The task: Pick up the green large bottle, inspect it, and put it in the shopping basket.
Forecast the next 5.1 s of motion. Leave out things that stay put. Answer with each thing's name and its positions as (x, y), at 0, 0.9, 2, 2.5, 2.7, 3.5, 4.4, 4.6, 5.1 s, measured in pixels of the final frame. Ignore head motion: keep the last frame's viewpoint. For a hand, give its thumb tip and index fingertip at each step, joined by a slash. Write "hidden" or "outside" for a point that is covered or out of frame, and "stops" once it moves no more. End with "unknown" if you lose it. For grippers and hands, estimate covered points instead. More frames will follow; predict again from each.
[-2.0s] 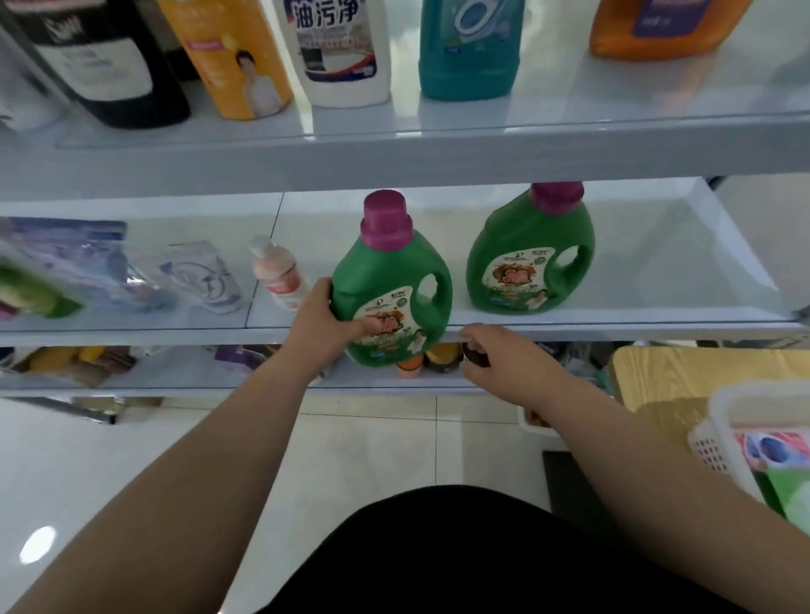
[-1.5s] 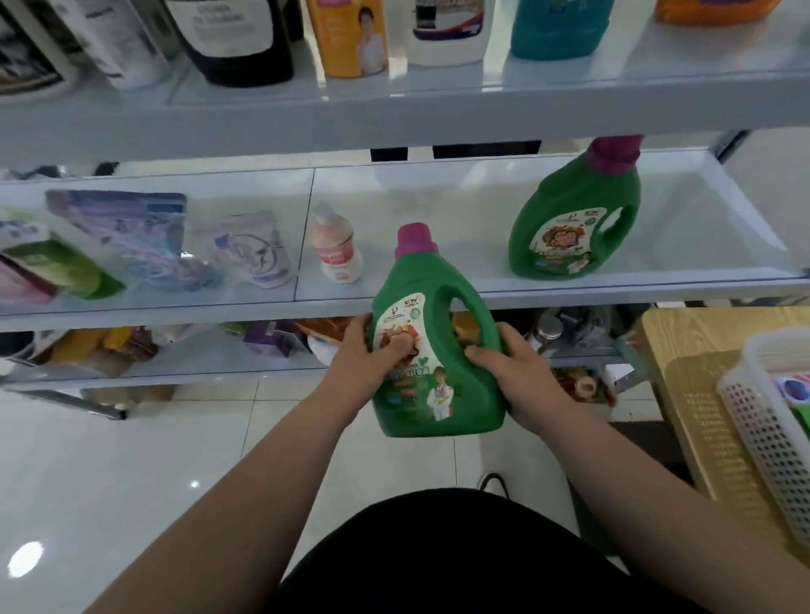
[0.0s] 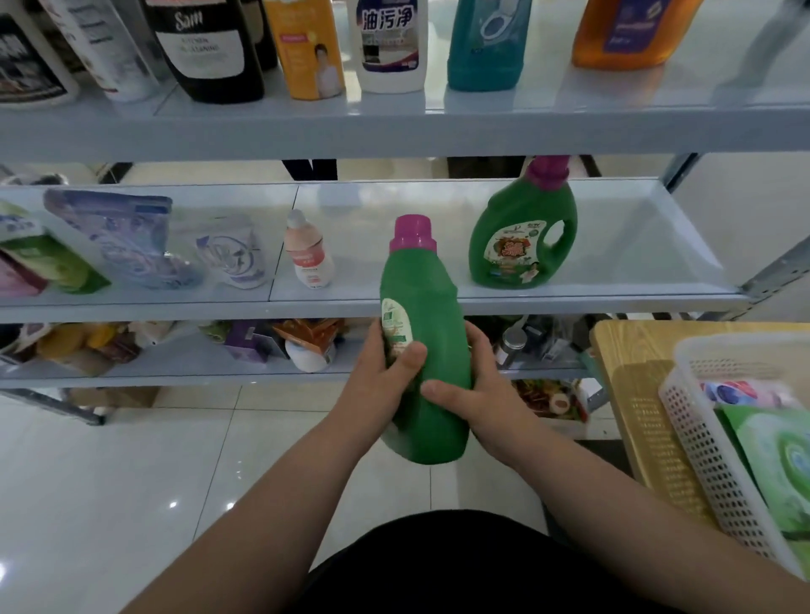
large green detergent bottle: (424, 348) (353, 376) (266, 441) (293, 430) (295, 425) (276, 421) (265, 430) (252, 451) (243, 457)
pink bottle cap: (413, 233) (358, 268) (311, 387) (351, 389) (356, 377) (354, 359) (324, 391) (318, 402) (312, 407)
left hand: (430, 342)/(413, 317) (349, 386)/(317, 341) (253, 482)/(251, 397) (277, 470)/(278, 386) (280, 465)/(280, 381) (265, 461)/(247, 393) (248, 464)/(251, 380) (233, 478)/(253, 394) (225, 480)/(248, 397)
right hand: (418, 392)/(442, 322) (392, 388)/(418, 350) (291, 420)/(300, 355) (343, 387)/(343, 368) (330, 393)/(351, 352) (364, 381)/(346, 337) (339, 412)/(306, 381) (344, 416)/(302, 403) (304, 421)/(301, 389)

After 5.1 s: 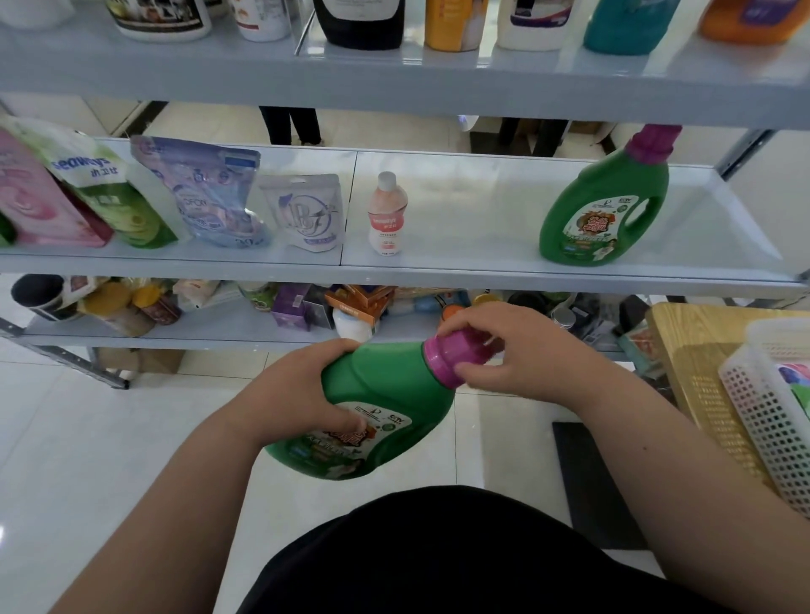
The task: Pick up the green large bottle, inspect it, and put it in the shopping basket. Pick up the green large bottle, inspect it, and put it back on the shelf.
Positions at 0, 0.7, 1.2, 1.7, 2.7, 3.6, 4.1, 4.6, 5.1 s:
large green detergent bottle: (371, 405) (377, 384) (394, 384) (418, 340) outside outside outside outside outside
pink bottle cap: (457, 356) (457, 343) (461, 346) (425, 214) outside outside outside outside outside
left hand: (361, 424)/(367, 349) (366, 410)/(363, 331) (385, 407)/(375, 329) (399, 299)/(382, 275) outside outside outside outside (693, 434)/(687, 397)
right hand: (453, 368)/(440, 340) (454, 350)/(453, 319) (462, 311)/(471, 323) (466, 346)/(470, 319) outside outside outside outside (752, 461)/(733, 440)

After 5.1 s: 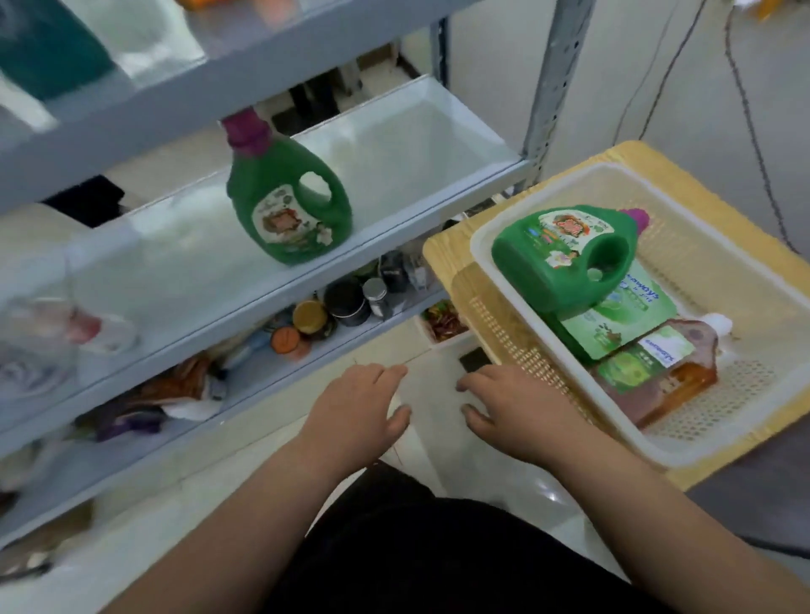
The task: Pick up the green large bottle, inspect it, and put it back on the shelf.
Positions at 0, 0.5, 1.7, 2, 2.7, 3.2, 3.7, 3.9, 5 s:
large green detergent bottle: (289, 199) (289, 199) (289, 207) (285, 246) (291, 326) (355, 343) (354, 389) (363, 383) (216, 425)
left hand: (408, 402)/(404, 361) (278, 401)/(274, 365) (267, 325)/(261, 288) (254, 342)/(243, 311) (244, 347)/(296, 346) (287, 372)/(337, 372) (311, 428)/(320, 432) (312, 422)/(354, 425) (194, 446)/(209, 400)
right hand: (460, 399)/(456, 378) (325, 372)/(324, 354) (310, 206)/(309, 194) (308, 235)/(310, 237) (339, 302)/(277, 309) (373, 334)/(386, 306) (392, 334)/(367, 348) (408, 322)/(345, 358) (285, 393)/(266, 362)

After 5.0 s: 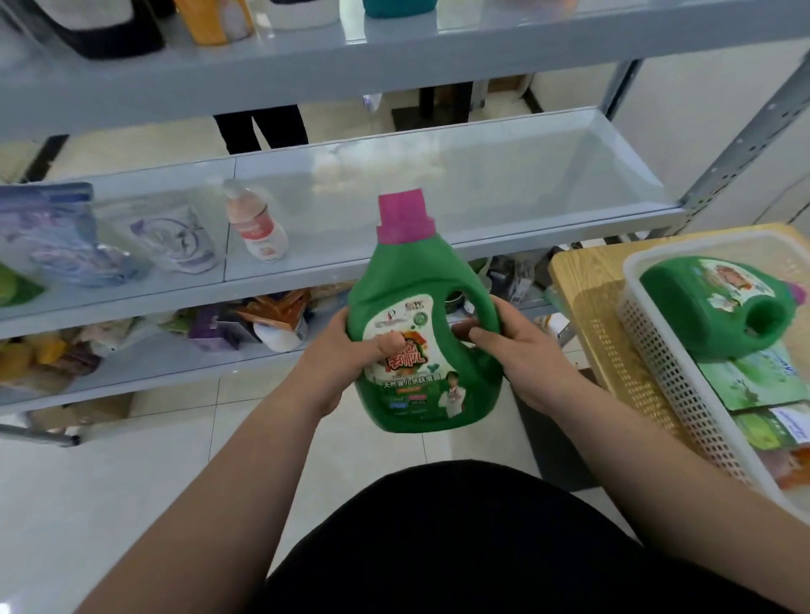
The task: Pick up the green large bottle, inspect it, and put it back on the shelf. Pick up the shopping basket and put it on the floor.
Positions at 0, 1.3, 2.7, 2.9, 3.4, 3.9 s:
large green detergent bottle: (421, 332) (382, 352) (442, 193) (447, 190) stops
left hand: (413, 340)/(387, 315) (374, 396)/(342, 341) (417, 272)/(402, 240) (415, 278)/(405, 244) (410, 273)/(411, 254) (488, 333)/(504, 317)
right hand: (470, 329)/(462, 296) (414, 298)/(441, 315) (482, 182)/(478, 167) (485, 179)/(481, 165) (481, 218)/(493, 207) (544, 364)/(545, 361)

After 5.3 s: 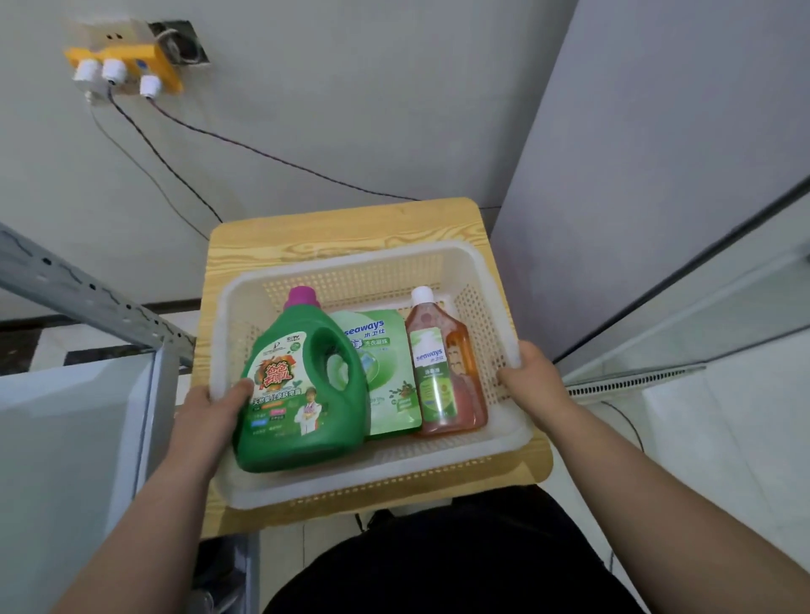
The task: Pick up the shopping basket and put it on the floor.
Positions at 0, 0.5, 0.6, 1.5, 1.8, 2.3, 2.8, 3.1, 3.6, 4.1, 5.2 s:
white plastic shopping basket: (370, 370) (357, 366) (354, 382) outside outside outside outside outside outside outside outside
left hand: (247, 380)/(232, 391) (241, 462)/(241, 475) (257, 511)/(260, 524) outside outside outside outside outside outside outside outside
right hand: (503, 371)/(500, 350) (490, 320)/(485, 304) (485, 318)/(478, 303) outside outside outside outside outside outside outside outside

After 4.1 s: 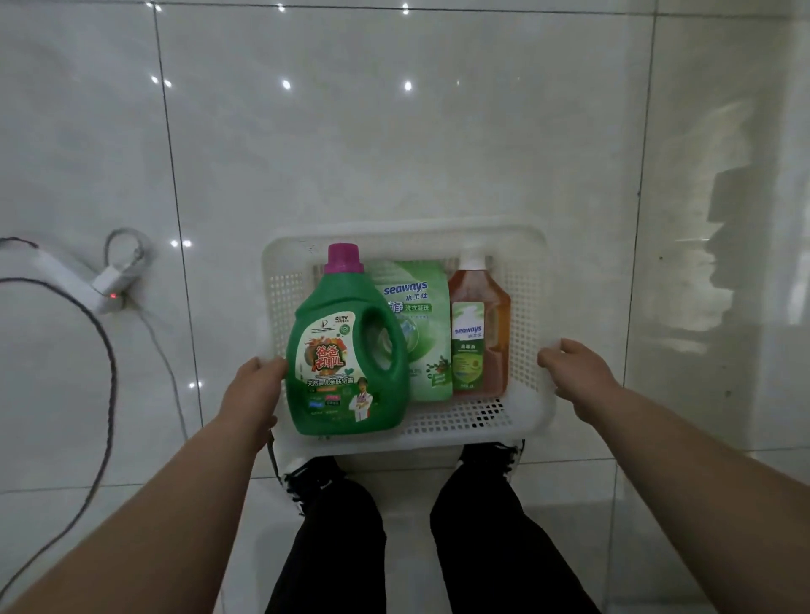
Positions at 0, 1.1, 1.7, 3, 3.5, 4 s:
white plastic shopping basket: (408, 337) (412, 324) (422, 258) outside outside outside
left hand: (285, 366)/(267, 359) (314, 354)/(302, 340) (338, 375)/(310, 345) outside outside outside
right hand: (538, 356)/(549, 346) (520, 429)/(538, 389) (521, 376)/(540, 340) (545, 23)/(581, 52) outside/(580, 47) outside/(658, 2)

